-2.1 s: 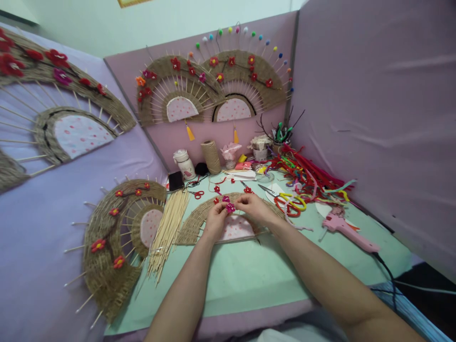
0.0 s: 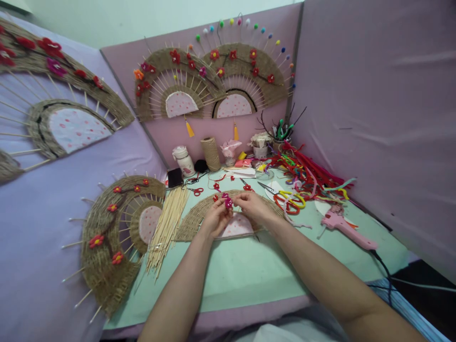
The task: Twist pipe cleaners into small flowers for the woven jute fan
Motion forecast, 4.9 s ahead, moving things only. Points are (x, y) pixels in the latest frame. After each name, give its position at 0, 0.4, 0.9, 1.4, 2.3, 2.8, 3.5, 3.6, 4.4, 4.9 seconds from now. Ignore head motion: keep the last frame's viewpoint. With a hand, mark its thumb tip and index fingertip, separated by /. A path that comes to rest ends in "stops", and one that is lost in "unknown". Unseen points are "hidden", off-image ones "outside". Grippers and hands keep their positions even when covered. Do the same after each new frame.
left hand: (230, 203)/(229, 200) (231, 206)/(232, 204) (233, 209)/(233, 207) (227, 204)/(227, 202) (225, 203)/(225, 202) (226, 203)/(225, 202) (226, 201)/(227, 200) (228, 203)/(227, 198) (232, 208)/(235, 206) (235, 207)/(235, 209)

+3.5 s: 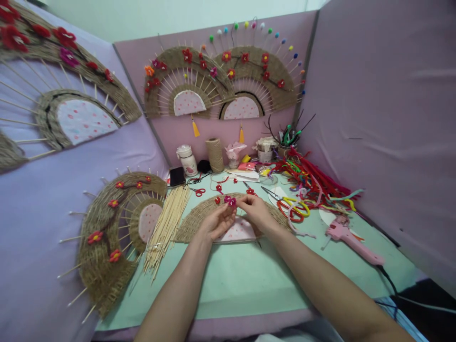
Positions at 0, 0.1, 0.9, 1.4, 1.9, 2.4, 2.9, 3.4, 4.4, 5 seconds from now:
left hand: (229, 204)/(230, 202) (232, 205)/(230, 201) (236, 211)/(239, 209) (239, 210)/(238, 212) (238, 209)/(239, 212) (238, 209)/(239, 212) (236, 211)/(240, 211) (233, 208)/(232, 199) (233, 204)/(231, 202) (238, 211)/(238, 208)

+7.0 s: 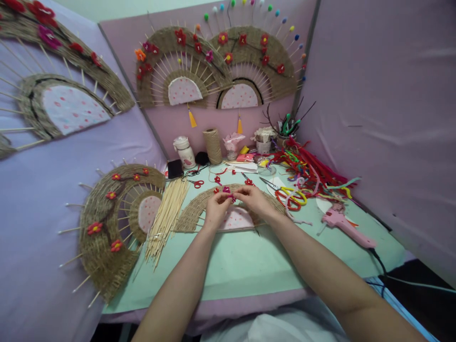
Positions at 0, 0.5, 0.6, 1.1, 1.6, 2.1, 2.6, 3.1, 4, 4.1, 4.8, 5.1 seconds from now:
magenta pipe cleaner flower: (232, 198) (235, 202) (235, 203) (234, 196) (234, 195) (227, 189) (224, 188) (226, 189) (213, 191) (214, 191) (210, 194) (209, 192)
left hand: (233, 198)/(232, 195) (232, 202)/(234, 199) (233, 203)/(236, 200) (232, 197)/(232, 191) (232, 198)/(232, 195) (228, 192)/(227, 190) (223, 192)/(223, 191) (226, 193)/(225, 193) (212, 193)/(210, 189) (211, 193)/(210, 190) (206, 193)/(210, 193) (198, 183)/(200, 182)
right hand: (234, 194)/(233, 197) (235, 196)/(234, 200) (235, 198)/(235, 202) (237, 191)/(237, 195) (235, 190)/(233, 195) (233, 192)/(229, 189) (235, 192)/(230, 189) (235, 191)/(230, 190) (248, 182)/(244, 182) (249, 180)/(246, 180) (251, 177)/(248, 179) (252, 174)/(250, 175)

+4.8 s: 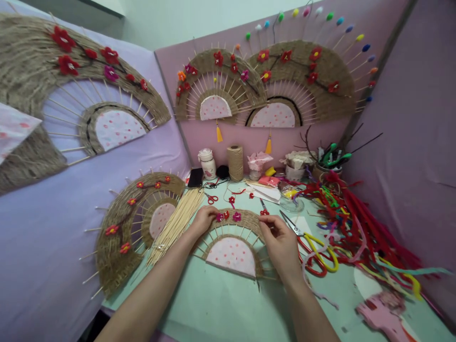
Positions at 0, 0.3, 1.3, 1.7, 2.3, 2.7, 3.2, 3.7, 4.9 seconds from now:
left hand: (216, 215)/(220, 216) (208, 206)/(211, 204) (261, 273)/(262, 274) unknown
right hand: (262, 223)/(259, 221) (264, 220)/(263, 217) (360, 212)/(359, 212) (380, 212)/(374, 217) (371, 215)/(374, 218) (379, 217)/(376, 219) (381, 210)/(383, 212) (385, 217)/(384, 214) (387, 224)/(385, 229)

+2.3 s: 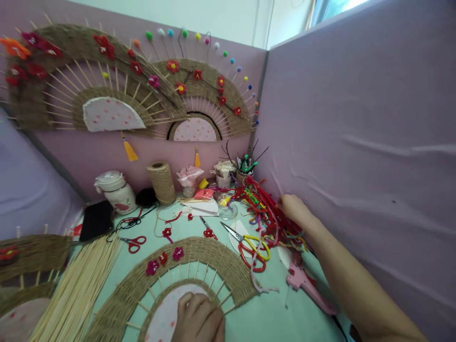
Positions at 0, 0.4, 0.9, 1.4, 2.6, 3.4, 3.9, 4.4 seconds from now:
long red pipe cleaner: hidden hidden hidden hidden hidden (278, 211) (321, 193) (262, 258)
right hand: (277, 205)/(279, 207) (281, 205)/(279, 206) (281, 201)/(281, 201) (284, 205)/(282, 203) (287, 211)/(287, 215) (283, 214)/(282, 213) (331, 211)/(328, 211) (263, 249)/(263, 251)

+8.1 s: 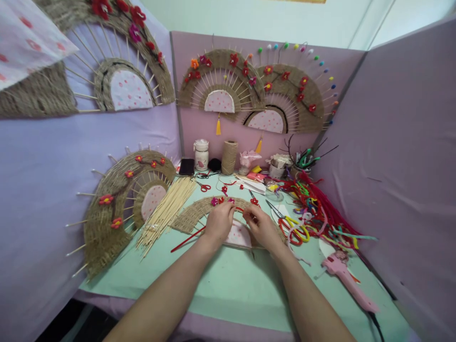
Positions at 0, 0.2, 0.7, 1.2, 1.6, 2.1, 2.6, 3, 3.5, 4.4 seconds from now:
long red pipe cleaner: (199, 232) (201, 234) (243, 209) (242, 207) (239, 203) (237, 203) (246, 210) (230, 243) (217, 260) (217, 267)
left hand: (233, 208)/(237, 209) (235, 209)/(238, 211) (245, 210)/(244, 210) (239, 209)/(244, 207) (238, 207)/(242, 207) (234, 204)/(236, 208) (246, 211)/(243, 219) (247, 214)/(243, 221) (246, 213)/(244, 219) (249, 217)/(250, 221)
right hand: (246, 216)/(242, 215) (246, 215)/(239, 214) (247, 212)/(241, 208) (251, 210)/(245, 203) (251, 212)/(241, 203) (252, 211)/(242, 207) (249, 212)/(248, 213) (249, 215)/(248, 217) (250, 212)/(247, 206) (251, 213)/(251, 215)

